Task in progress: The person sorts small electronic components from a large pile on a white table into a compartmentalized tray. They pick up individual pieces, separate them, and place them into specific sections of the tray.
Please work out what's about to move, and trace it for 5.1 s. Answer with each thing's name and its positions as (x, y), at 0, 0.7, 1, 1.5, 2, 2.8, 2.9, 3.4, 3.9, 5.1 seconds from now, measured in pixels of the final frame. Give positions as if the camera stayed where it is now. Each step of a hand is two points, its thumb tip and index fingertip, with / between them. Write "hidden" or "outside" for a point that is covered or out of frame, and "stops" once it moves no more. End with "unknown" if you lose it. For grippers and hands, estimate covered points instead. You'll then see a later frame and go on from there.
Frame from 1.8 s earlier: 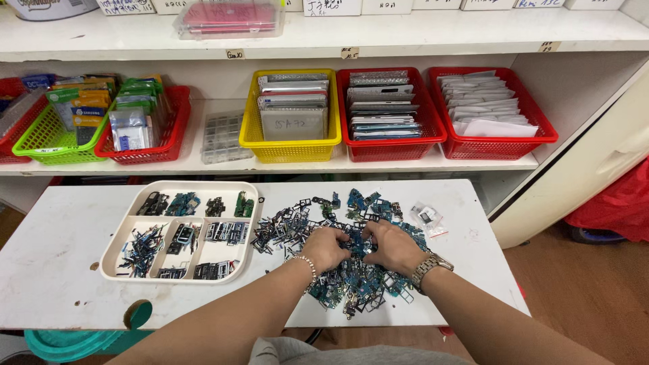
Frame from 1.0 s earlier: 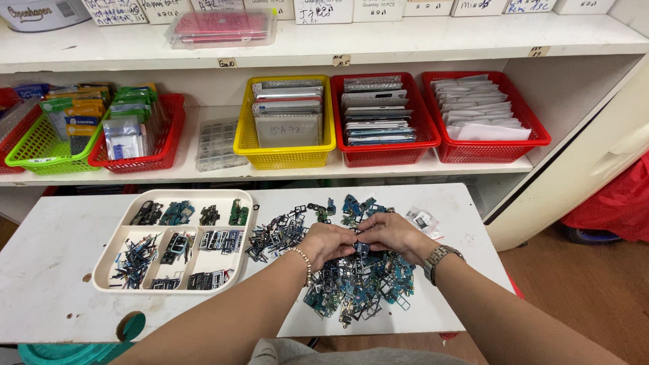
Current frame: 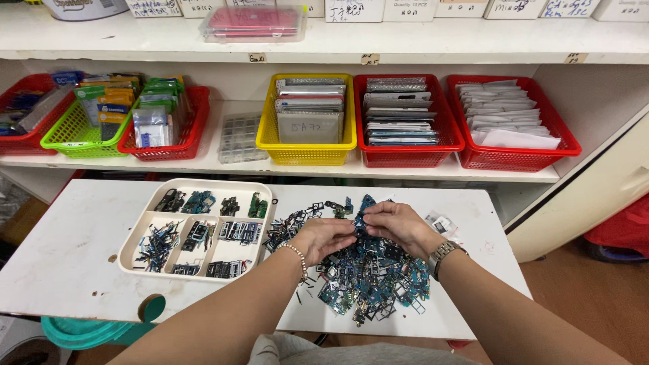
small blue circuit board: (360, 221) (265, 211) (225, 209) (203, 203) (204, 204) hidden hidden hidden hidden hidden
left hand: (350, 226)/(353, 224) (256, 219)/(257, 213) (218, 216)/(218, 211) (191, 214)/(194, 206) (193, 214)/(195, 209) (296, 217)/(298, 216) (309, 231)/(311, 232) (332, 263)/(320, 248) (323, 250)/(319, 245) (310, 235)/(313, 239)
right hand: (368, 217)/(365, 215) (271, 207)/(271, 206) (232, 203)/(231, 203) (216, 197)/(216, 195) (212, 196)/(211, 189) (323, 208)/(322, 208) (341, 214)/(340, 210) (342, 258)/(344, 237) (342, 246)/(346, 239) (340, 246)/(346, 231)

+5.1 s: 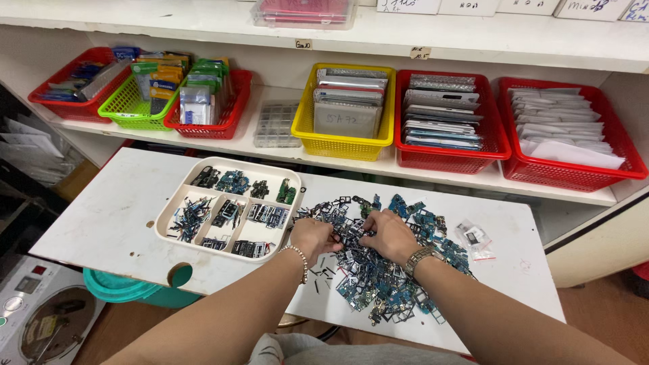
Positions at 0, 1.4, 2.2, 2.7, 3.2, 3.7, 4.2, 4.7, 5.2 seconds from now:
dark blue SIM tray: hidden (353, 218) (278, 215) (275, 213) (265, 218) stops
left hand: (331, 228)/(334, 232) (345, 215)/(343, 211) (276, 226)/(275, 222) (271, 217)/(268, 218) (261, 234)/(251, 223) (264, 221)/(260, 226) (258, 229)/(253, 231) (263, 220)/(263, 228) (270, 218)/(269, 225)
right hand: (361, 243)/(369, 229) (360, 213)/(358, 216) (277, 222)/(285, 217) (277, 214)/(282, 206) (268, 226)/(271, 225) (266, 225)/(269, 220) (259, 237)/(263, 216) (266, 227)/(270, 208) (264, 222)/(270, 209)

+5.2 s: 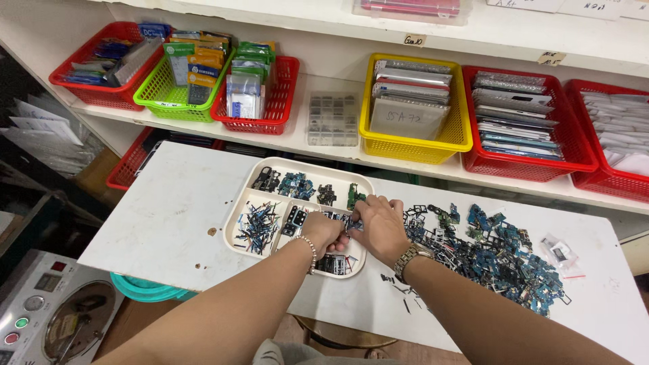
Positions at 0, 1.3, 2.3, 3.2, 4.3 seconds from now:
silver and black SIM tray: hidden hidden (453, 232) (452, 225) (346, 222)
left hand: (343, 226)/(343, 234) (440, 246)/(442, 244) (436, 236)/(434, 236) (438, 228)/(438, 226) (329, 229)/(329, 233)
right hand: (352, 235)/(357, 220) (467, 253)/(470, 242) (475, 223)/(456, 223) (473, 224)/(461, 220) (363, 217)/(350, 217)

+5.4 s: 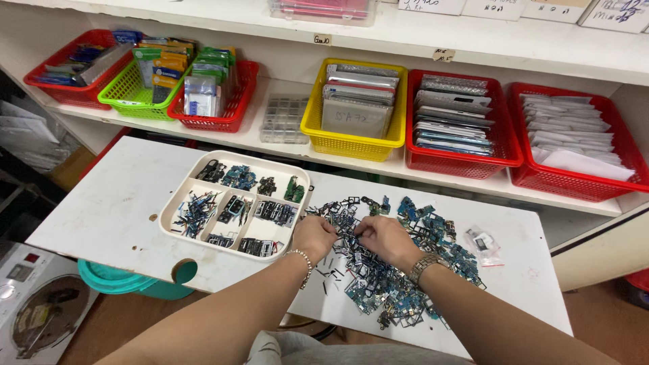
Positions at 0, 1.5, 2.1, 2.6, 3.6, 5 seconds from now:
small black phone component: hidden (343, 227) (336, 227) (287, 208) (202, 194) hidden
left hand: (334, 235)/(333, 234) (335, 228)/(334, 225) (330, 227)/(329, 222) (285, 213)/(284, 207) (193, 198)/(195, 197) (289, 220)/(293, 224)
right hand: (362, 243)/(359, 233) (349, 221)/(345, 219) (339, 225)/(335, 224) (291, 211)/(289, 206) (206, 201)/(209, 191) (318, 247)/(314, 241)

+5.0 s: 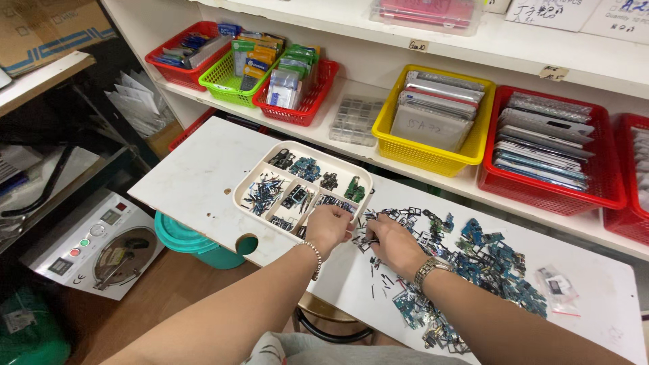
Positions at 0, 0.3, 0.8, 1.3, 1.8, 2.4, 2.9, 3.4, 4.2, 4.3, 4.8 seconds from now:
thin black SIM tray: hidden hidden hidden (368, 234) (305, 235) hidden hidden hidden hidden hidden hidden
thin black SIM tray: hidden hidden hidden hidden hidden hidden hidden (396, 219) (311, 234) (319, 238) hidden
left hand: (349, 215)/(352, 219) (358, 242)/(354, 241) (361, 263)/(353, 248) (365, 241)/(362, 241) (288, 237)/(297, 233) (349, 226)/(353, 225) (392, 246)/(391, 241) (377, 234)/(377, 235) (301, 235)/(306, 241) (311, 231)/(315, 239) (384, 239)/(382, 237)
right hand: (375, 247)/(372, 240) (392, 244)/(382, 237) (389, 263)/(390, 255) (374, 234)/(373, 232) (315, 235)/(318, 228) (392, 224)/(398, 223) (408, 249)/(411, 240) (393, 224)/(392, 224) (315, 230)/(316, 229) (324, 225)/(326, 225) (423, 240)/(426, 231)

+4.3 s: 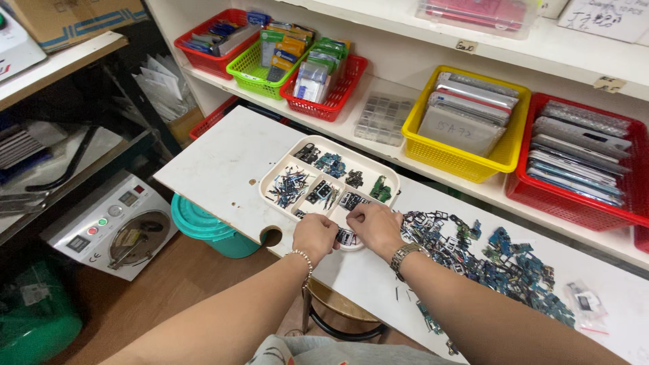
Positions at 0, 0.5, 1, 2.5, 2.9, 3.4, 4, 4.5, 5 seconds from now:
small dark metal frame: hidden hidden (444, 231) (354, 210) hidden hidden hidden hidden hidden
small black plastic frame: hidden hidden hidden hidden hidden hidden (417, 240) (429, 220) (427, 230)
left hand: (336, 227)/(339, 235) (409, 242)/(407, 240) (427, 240)/(428, 237) (344, 225)/(346, 223) (396, 234)/(395, 234) (401, 254)/(400, 243) (414, 244)/(413, 237) (418, 218)/(419, 215) (415, 225)/(415, 225)
right hand: (350, 222)/(351, 222) (449, 247)/(452, 237) (450, 233)/(450, 231) (363, 210)/(361, 209) (424, 241)/(417, 230) (415, 260)/(416, 242) (426, 240)/(423, 237) (451, 214)/(434, 216) (439, 241)/(429, 228)

